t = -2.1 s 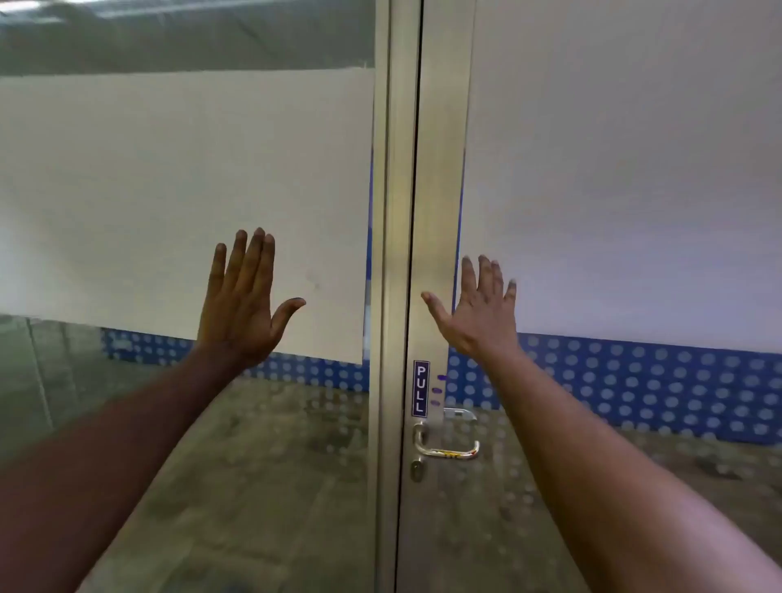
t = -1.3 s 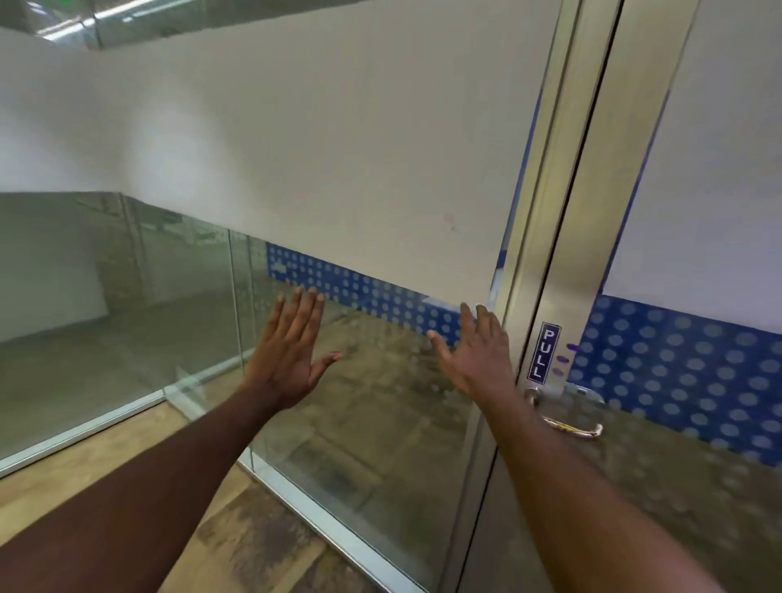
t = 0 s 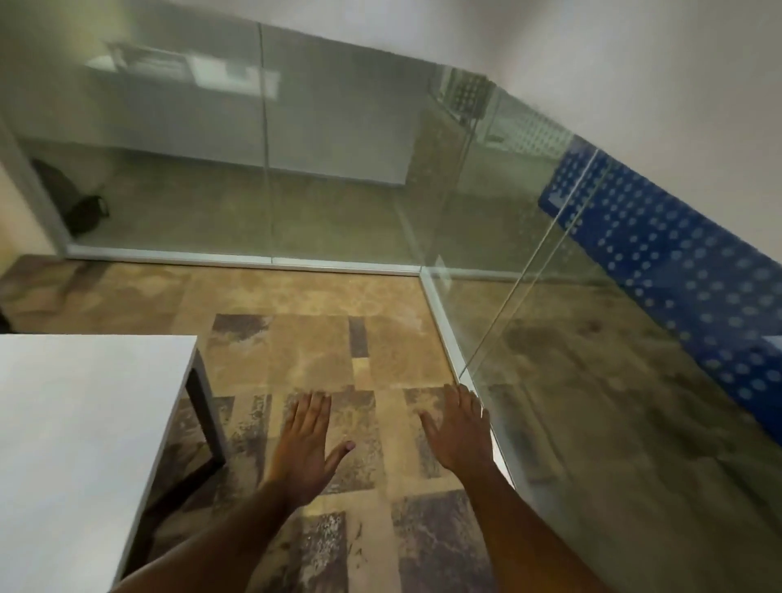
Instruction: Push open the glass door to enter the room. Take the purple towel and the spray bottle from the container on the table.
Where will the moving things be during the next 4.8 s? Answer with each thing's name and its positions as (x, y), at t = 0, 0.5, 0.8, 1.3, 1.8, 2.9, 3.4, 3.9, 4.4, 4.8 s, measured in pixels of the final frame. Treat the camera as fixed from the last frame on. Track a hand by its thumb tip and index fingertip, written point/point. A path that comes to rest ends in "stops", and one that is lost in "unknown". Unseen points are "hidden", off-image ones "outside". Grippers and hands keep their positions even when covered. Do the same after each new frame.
left hand: (350, 439)/(320, 394) (249, 452)/(216, 424) (169, 474)/(118, 461) (101, 535)/(25, 551) outside outside outside outside outside outside
right hand: (422, 408)/(448, 385) (291, 403)/(312, 375) (222, 413)/(240, 381) (123, 458)/(131, 419) (13, 516)/(22, 469) outside outside outside outside outside

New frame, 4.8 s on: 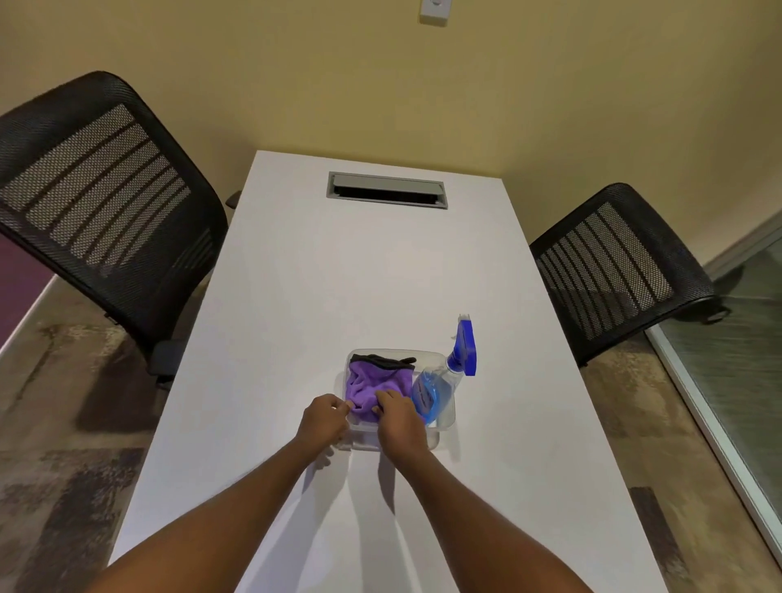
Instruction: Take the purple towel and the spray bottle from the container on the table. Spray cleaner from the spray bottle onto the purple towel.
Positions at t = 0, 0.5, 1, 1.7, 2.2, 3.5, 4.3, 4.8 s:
purple towel with black trim: (379, 385) (378, 383) (372, 389) (360, 389) (358, 388) (350, 373) (359, 371) (360, 374)
spray bottle with blue nozzle: (444, 377) (444, 377) (444, 377) (444, 377) (442, 375) (464, 364) (450, 465) (442, 476)
left hand: (351, 401)/(347, 418) (373, 378)/(364, 396) (370, 376)/(372, 378) (347, 377)/(355, 369) (346, 373)/(354, 364) (334, 360)/(345, 350) (346, 355)/(359, 346) (349, 349)/(361, 346)
right hand: (378, 405)/(374, 406) (387, 402)/(368, 406) (377, 422)/(371, 404) (433, 399)/(461, 393) (429, 370)/(460, 344) (452, 325)/(453, 310) (380, 396)/(405, 406) (369, 427)/(396, 415)

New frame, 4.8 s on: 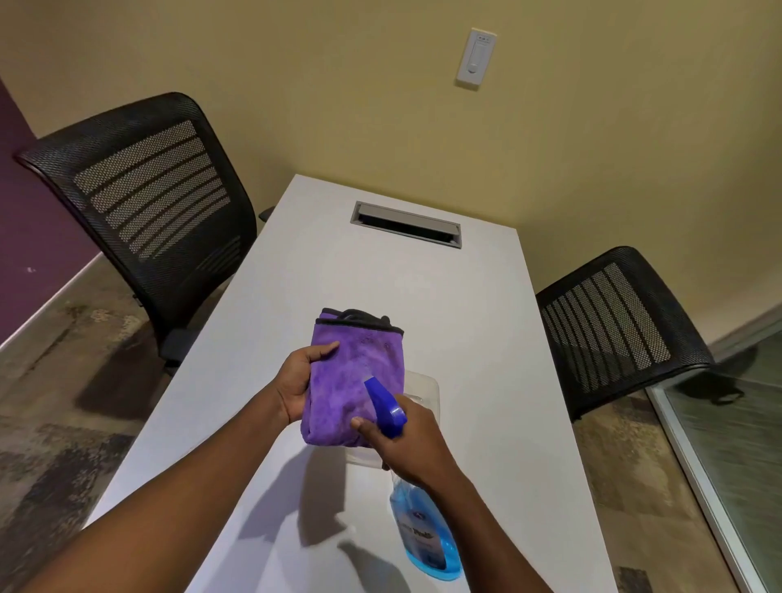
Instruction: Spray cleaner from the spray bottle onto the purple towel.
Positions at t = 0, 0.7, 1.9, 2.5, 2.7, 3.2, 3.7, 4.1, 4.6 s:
purple towel with black trim: (352, 379) (355, 379) (333, 392) (322, 391) (323, 390) (323, 390) (321, 392) (326, 395) (333, 400)
spray bottle with blue nozzle: (412, 484) (410, 506) (445, 390) (436, 388) (433, 390) (430, 392) (424, 394) (428, 395) (438, 395)
left hand: (345, 351)/(356, 352) (341, 342)/(359, 349) (317, 353)/(336, 360) (304, 352)/(324, 359) (306, 352)/(324, 358) (307, 351)/(323, 357) (302, 352)/(319, 359) (305, 355)/(324, 361) (305, 361)/(326, 365)
right hand: (350, 420)/(378, 418) (338, 449)/(372, 442) (448, 346)/(462, 338) (431, 347)/(454, 328) (428, 353)/(451, 332) (425, 357)/(446, 338) (423, 358)/(438, 345) (415, 364)/(457, 350) (421, 413)/(467, 401)

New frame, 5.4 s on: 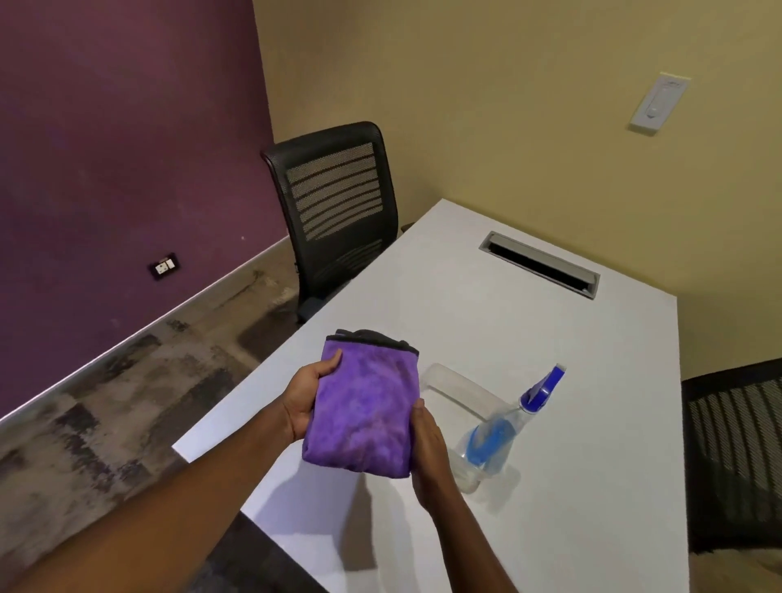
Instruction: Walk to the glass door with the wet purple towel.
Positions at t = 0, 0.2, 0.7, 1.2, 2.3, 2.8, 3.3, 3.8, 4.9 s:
purple towel with black trim: (363, 405) (319, 416) (193, 437) (78, 465) outside outside hidden hidden hidden
left hand: (348, 358)/(366, 373) (298, 362)/(324, 382) (165, 375)/(198, 399) (30, 419)/(53, 433) outside outside unknown
right hand: (401, 407)/(391, 409) (362, 401)/(347, 403) unknown

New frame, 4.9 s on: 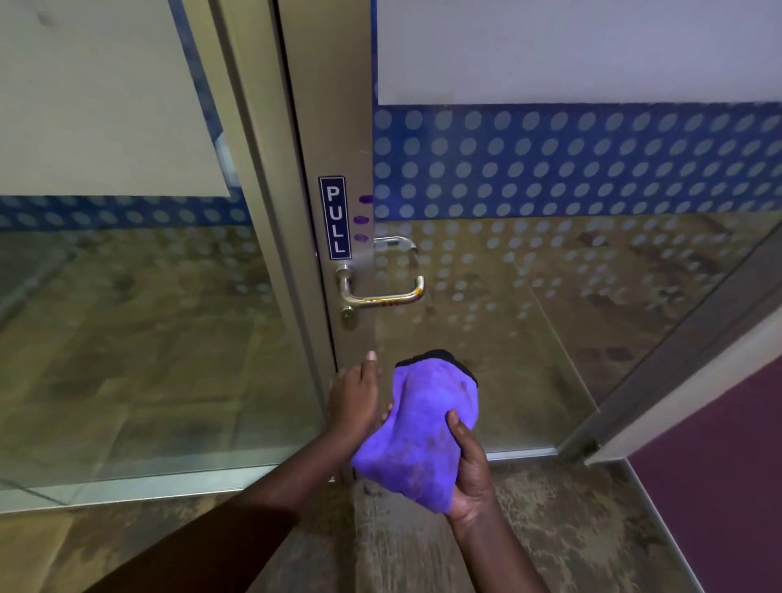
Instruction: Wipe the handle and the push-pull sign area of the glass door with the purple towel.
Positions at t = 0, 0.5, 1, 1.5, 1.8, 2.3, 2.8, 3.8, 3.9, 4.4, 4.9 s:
purple towel with black trim: (422, 430) (466, 353) (452, 299) (439, 291) (431, 293) (413, 303) (377, 300) (367, 289) (370, 288) (397, 290) (410, 290)
left hand: (368, 355)/(378, 376) (287, 239)/(256, 201) (282, 215)/(257, 171) (285, 227)/(255, 174) (289, 230)/(240, 173) (292, 228)/(241, 175) (292, 226)/(246, 175) stops
right hand: (434, 410)/(392, 409) (438, 352)/(448, 345) (426, 303)/(440, 299) (419, 282)/(430, 285) (407, 287)/(434, 287) (379, 297)/(395, 306) (325, 292)/(368, 300) (332, 286)/(355, 289) (335, 288)/(357, 287) (372, 288)/(401, 285) (396, 281)/(416, 279)

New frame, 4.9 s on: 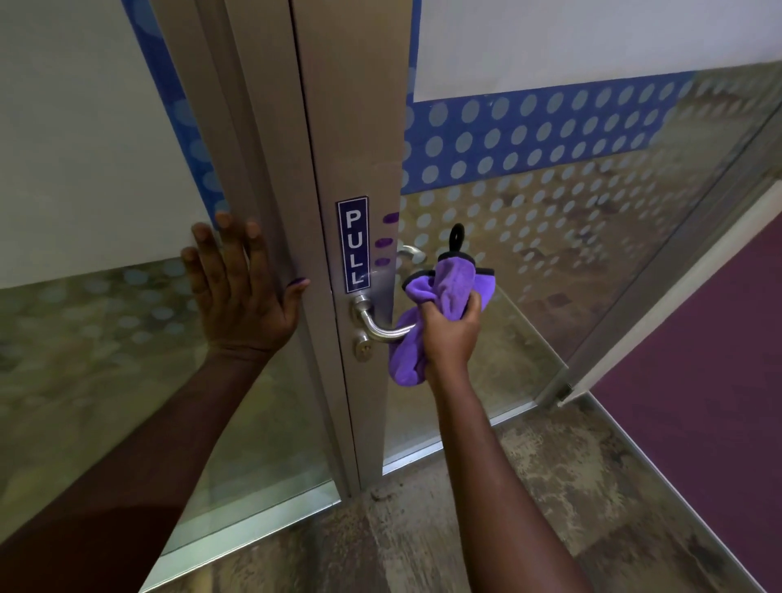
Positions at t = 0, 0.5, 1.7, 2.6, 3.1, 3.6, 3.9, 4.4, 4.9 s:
purple towel with black trim: (442, 308) (442, 316) (400, 328) (379, 332) (382, 338) (412, 347) (436, 337) (452, 331) (457, 319)
right hand: (424, 301)/(445, 294) (425, 297)/(441, 284) (384, 328)/(411, 325) (352, 354)/(370, 335) (367, 363)/(379, 341) (400, 365)/(411, 338) (419, 348)/(434, 325) (440, 321)/(438, 309) (448, 302)/(446, 295)

